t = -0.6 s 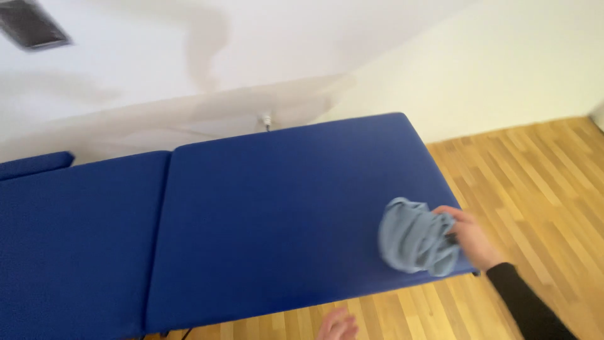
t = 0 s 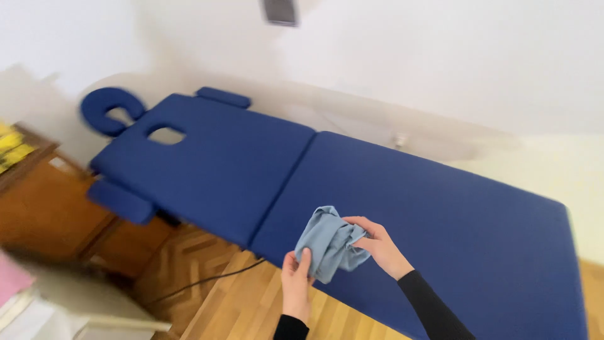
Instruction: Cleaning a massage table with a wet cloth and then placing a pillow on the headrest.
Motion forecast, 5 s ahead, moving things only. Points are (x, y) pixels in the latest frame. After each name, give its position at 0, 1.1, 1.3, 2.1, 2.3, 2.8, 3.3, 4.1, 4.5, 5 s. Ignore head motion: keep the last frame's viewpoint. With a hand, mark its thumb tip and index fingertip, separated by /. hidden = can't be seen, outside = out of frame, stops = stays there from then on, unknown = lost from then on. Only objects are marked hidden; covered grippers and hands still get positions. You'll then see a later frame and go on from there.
light blue cloth: (331, 244) outside outside outside outside hidden hidden outside outside hidden
left hand: (306, 250)/(305, 257) outside outside outside outside unknown
right hand: (351, 239)/(337, 225) outside/(47, 333) outside outside outside unknown

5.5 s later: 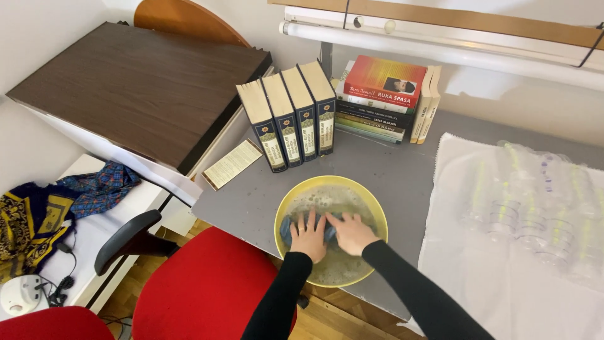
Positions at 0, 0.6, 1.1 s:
light blue cloth: (323, 229) (333, 221) (327, 223)
left hand: (324, 241)/(323, 215) (326, 231)/(317, 222) (335, 213)/(324, 206)
right hand: (338, 232)/(328, 215) (340, 202)/(334, 195) (328, 201)/(322, 213)

